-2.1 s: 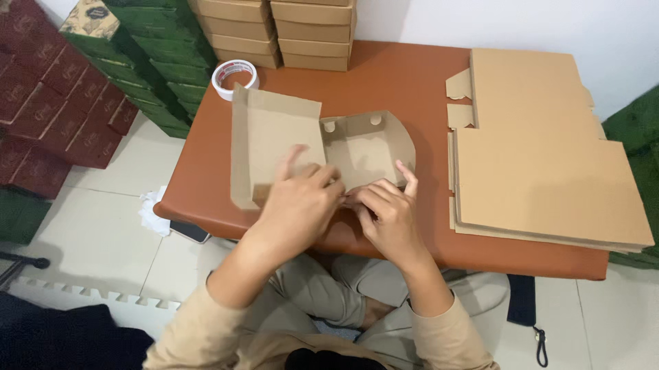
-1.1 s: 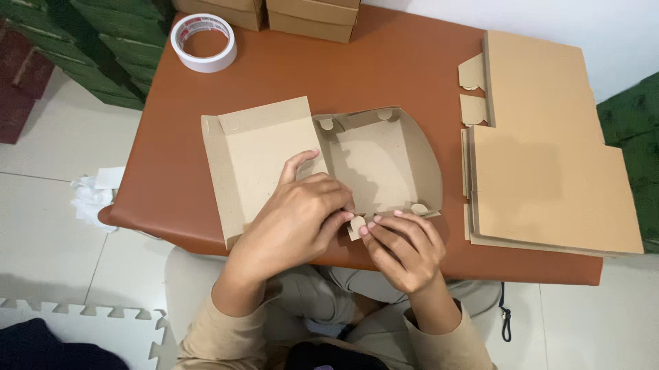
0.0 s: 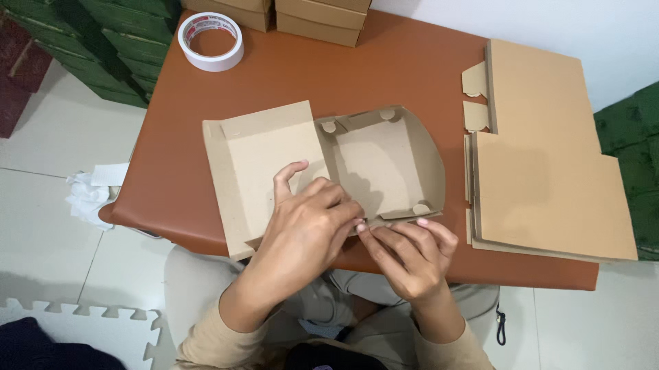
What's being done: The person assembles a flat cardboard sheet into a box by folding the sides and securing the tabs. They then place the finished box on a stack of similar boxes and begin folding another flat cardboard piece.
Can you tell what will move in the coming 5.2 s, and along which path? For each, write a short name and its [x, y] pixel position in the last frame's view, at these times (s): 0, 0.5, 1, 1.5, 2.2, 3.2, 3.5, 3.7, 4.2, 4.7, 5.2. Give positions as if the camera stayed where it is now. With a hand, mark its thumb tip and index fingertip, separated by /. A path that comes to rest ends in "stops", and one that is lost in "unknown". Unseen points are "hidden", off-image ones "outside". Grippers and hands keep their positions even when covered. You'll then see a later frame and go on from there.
brown cardboard box with hinged lid: [325, 171] [325, 172] [341, 156] [353, 160] [373, 152] [375, 146] [389, 142] [400, 148] [388, 154] [383, 157] [372, 149]
left hand: [354, 212]/[355, 219] [343, 213]/[353, 223] [338, 221]/[379, 196] [336, 213]/[383, 195] [358, 217]/[353, 225] [281, 94]/[284, 71] [324, 184]/[331, 127] [325, 184]/[330, 157] [310, 222]/[302, 225] [311, 221]/[308, 223] [306, 216]/[303, 212]
right hand: [368, 225]/[361, 230] [360, 223]/[368, 222] [369, 222]/[370, 227] [375, 213]/[374, 221] [427, 159]/[434, 132] [448, 166]/[444, 158] [421, 122]/[429, 85] [340, 217]/[334, 194] [341, 219]/[334, 216] [333, 240]/[329, 242] [324, 228]/[320, 233]

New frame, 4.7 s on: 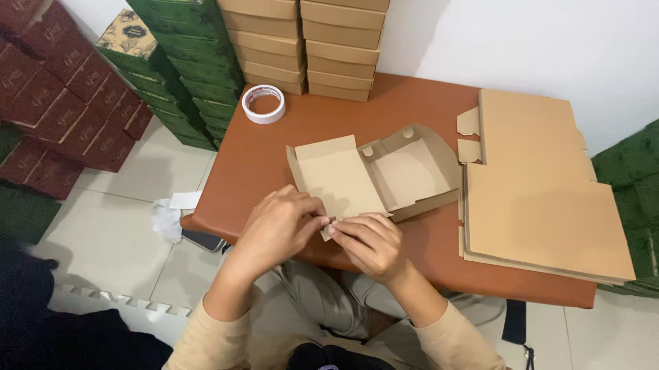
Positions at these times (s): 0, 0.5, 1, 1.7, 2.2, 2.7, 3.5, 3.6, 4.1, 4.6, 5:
brown cardboard box with hinged lid: [371, 178] [369, 175] [368, 176] [365, 172] [362, 173] [362, 173] [388, 185] [388, 186] [388, 185] [386, 188] [389, 191]
left hand: [321, 222]/[319, 224] [322, 224]/[319, 222] [318, 224]/[321, 224] [334, 250]/[334, 224] [325, 243]/[323, 233] [325, 242]/[324, 239] [331, 241]/[328, 236] [331, 241]/[328, 241] [334, 241]/[328, 237] [332, 240]/[325, 246] [335, 238]/[337, 243]
right hand: [334, 234]/[332, 236] [332, 229]/[329, 233] [329, 229]/[326, 232] [330, 226]/[331, 233] [332, 239]/[327, 228] [329, 230]/[329, 237] [334, 228]/[336, 232] [334, 229]/[336, 234] [337, 236]/[336, 236] [334, 224]/[331, 227] [354, 250]/[349, 241]

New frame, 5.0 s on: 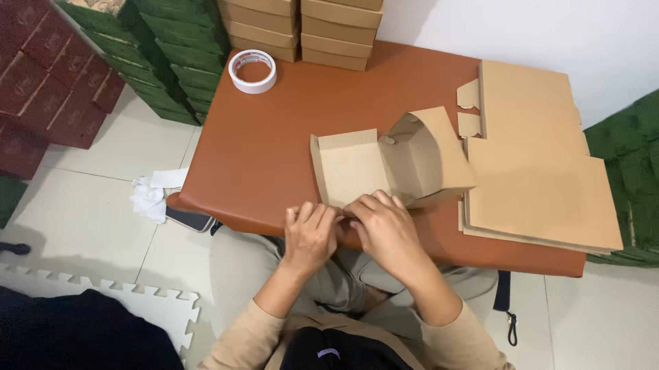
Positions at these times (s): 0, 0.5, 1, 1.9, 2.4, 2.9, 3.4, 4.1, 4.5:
brown cardboard box with hinged lid: [391, 164] [359, 165] [374, 160] [374, 150] [375, 150] [370, 154] [369, 154] [359, 159] [358, 160]
left hand: [335, 214]/[337, 218] [316, 223]/[320, 223] [390, 229]/[381, 225] [392, 210]/[388, 219] [395, 215]/[388, 221] [386, 230]/[379, 231] [400, 234]/[394, 237] [399, 235]/[393, 238] [400, 236]/[389, 240]
right hand: [355, 226]/[350, 216] [421, 195]/[406, 200] [399, 241]/[395, 243] [405, 230]/[399, 228] [403, 230]/[403, 228] [410, 230]/[415, 236] [409, 221]/[407, 223] [403, 220]/[397, 221] [401, 221]/[396, 223]

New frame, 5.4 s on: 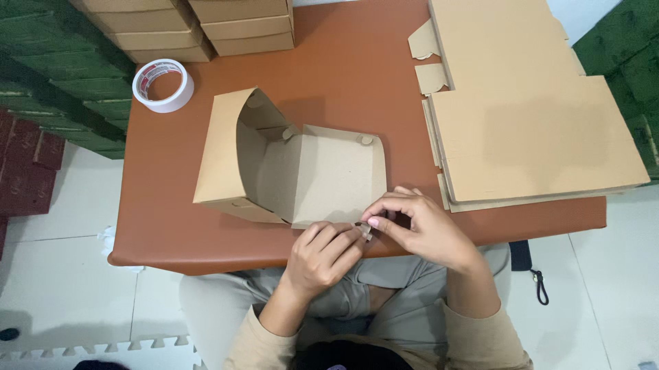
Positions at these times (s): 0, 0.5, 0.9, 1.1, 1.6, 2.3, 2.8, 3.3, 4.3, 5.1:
brown cardboard box with hinged lid: [291, 164] [294, 164] [294, 163] [293, 164] [302, 161] [309, 161] [304, 146] [304, 133] [308, 133] [309, 146]
left hand: [366, 244]/[362, 246] [364, 235]/[363, 236] [361, 235]/[368, 230] [343, 238]/[353, 243] [355, 237]/[360, 241] [281, 251]/[263, 239] [307, 240]/[291, 223] [303, 219]/[284, 214] [295, 230]/[273, 198] [247, 148]/[242, 115]
right hand: [367, 222]/[364, 225] [370, 221]/[371, 225] [366, 210]/[363, 217] [392, 176]/[374, 175] [388, 245]/[419, 171] [316, 74]/[291, 58] [346, 234]/[365, 214] [348, 209]/[362, 187] [353, 212]/[353, 186] [365, 137]/[365, 115]

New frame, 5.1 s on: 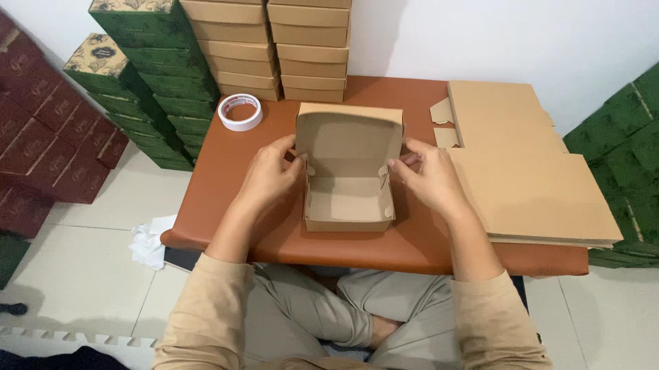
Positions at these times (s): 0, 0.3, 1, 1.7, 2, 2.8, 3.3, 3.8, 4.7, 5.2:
brown cardboard box with hinged lid: [348, 168] [351, 190] [355, 181] [361, 191] [355, 182] [351, 177] [350, 187] [372, 138] [346, 191] [339, 186]
left hand: [301, 161]/[302, 137] [296, 175]/[302, 165] [304, 174]/[302, 156] [308, 210]/[317, 157] [308, 170]/[309, 147] [329, 166]/[332, 158] [325, 168]/[339, 155] [303, 139]/[269, 107] [309, 223]/[295, 218] [318, 220]/[297, 202]
right hand: [393, 167]/[394, 151] [399, 176]/[393, 154] [389, 169]/[393, 165] [411, 194]/[399, 169] [410, 161]/[405, 135] [368, 162]/[371, 147] [372, 171]/[361, 158] [412, 138]/[416, 141] [356, 222]/[385, 167] [363, 209]/[382, 181]

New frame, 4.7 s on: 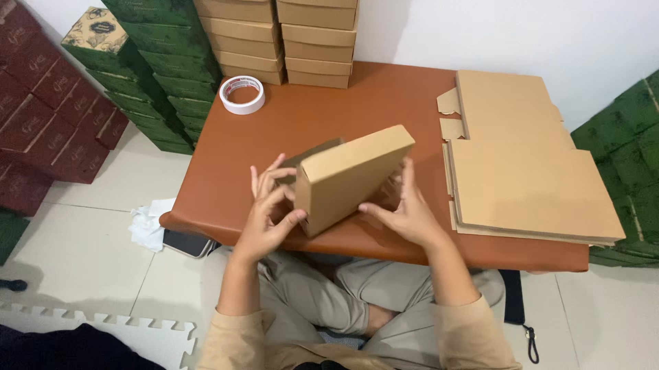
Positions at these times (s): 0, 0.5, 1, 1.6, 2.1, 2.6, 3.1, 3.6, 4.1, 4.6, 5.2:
brown cardboard box with hinged lid: [348, 180] [342, 175] [334, 158] [343, 161] [341, 178] [337, 158] [334, 157] [340, 167] [340, 185] [348, 181] [350, 182]
left hand: [310, 211]/[296, 206] [319, 209]/[299, 189] [325, 198]/[315, 161] [309, 197]/[268, 155] [308, 205]/[288, 180] [296, 185]/[288, 175] [288, 149]/[268, 110] [337, 220]/[327, 201] [289, 196]/[278, 137] [307, 212]/[315, 145] [329, 219]/[323, 163]
right hand: [357, 212]/[389, 157] [365, 199]/[386, 171] [357, 202]/[361, 165] [375, 194]/[405, 149] [379, 206]/[382, 184] [379, 177]/[386, 158] [382, 157]/[379, 138] [365, 237]/[370, 168] [380, 201]/[368, 176] [400, 187]/[377, 163] [391, 230]/[382, 182]

